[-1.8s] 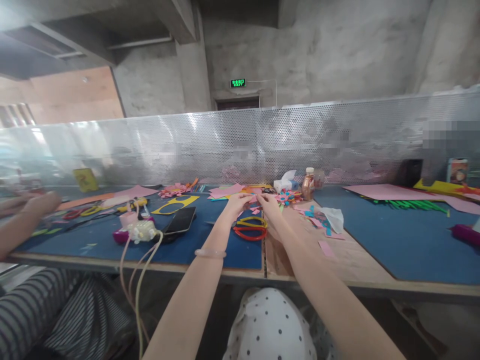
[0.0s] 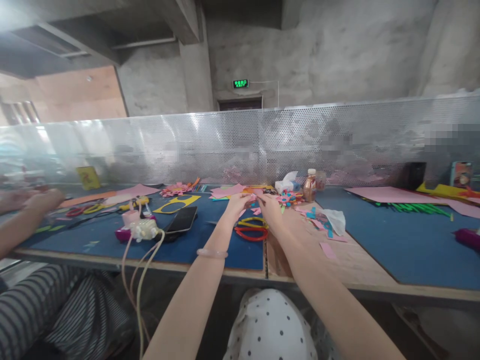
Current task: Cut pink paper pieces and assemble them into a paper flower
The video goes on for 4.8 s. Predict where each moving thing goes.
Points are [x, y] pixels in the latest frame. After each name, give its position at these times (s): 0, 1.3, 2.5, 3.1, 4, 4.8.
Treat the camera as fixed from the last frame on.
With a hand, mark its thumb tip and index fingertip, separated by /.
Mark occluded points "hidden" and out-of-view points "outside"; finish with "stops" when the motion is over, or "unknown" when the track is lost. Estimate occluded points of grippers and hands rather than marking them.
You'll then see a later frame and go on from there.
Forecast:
right hand: [258, 197]/[254, 196] [254, 202]/[252, 199] [252, 208]/[248, 201] [256, 197]/[254, 200] stops

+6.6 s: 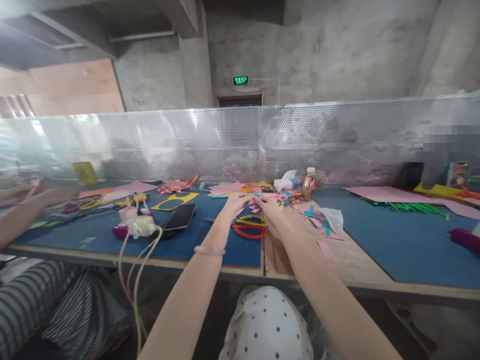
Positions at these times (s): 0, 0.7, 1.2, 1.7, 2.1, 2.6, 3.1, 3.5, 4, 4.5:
right hand: [252, 197]/[253, 204] [257, 193]/[257, 198] [259, 194]/[256, 194] [253, 201]/[249, 200] [254, 199]/[253, 200] [256, 196]/[258, 197] [257, 195]/[259, 196] [257, 195]/[259, 196] [257, 195]/[260, 193] [254, 195]/[253, 197]

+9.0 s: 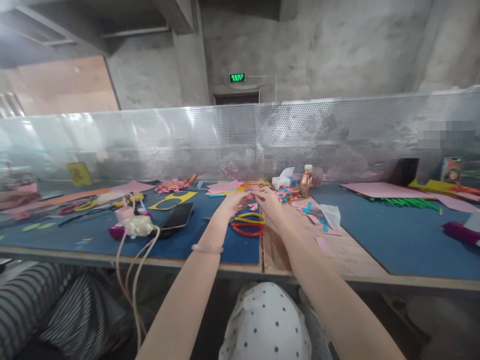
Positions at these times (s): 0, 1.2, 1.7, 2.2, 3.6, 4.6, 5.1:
left hand: [253, 191]/[253, 193] [257, 197]/[254, 196] [256, 198]/[254, 197] [257, 199]/[255, 200] [258, 200]/[255, 200] [257, 197]/[255, 199] [257, 196]/[255, 196]
right hand: [255, 195]/[248, 193] [255, 194]/[253, 194] [254, 194]/[253, 195] [254, 196]/[252, 198] [255, 197]/[257, 204] [255, 196]/[252, 199] [258, 192]/[256, 195]

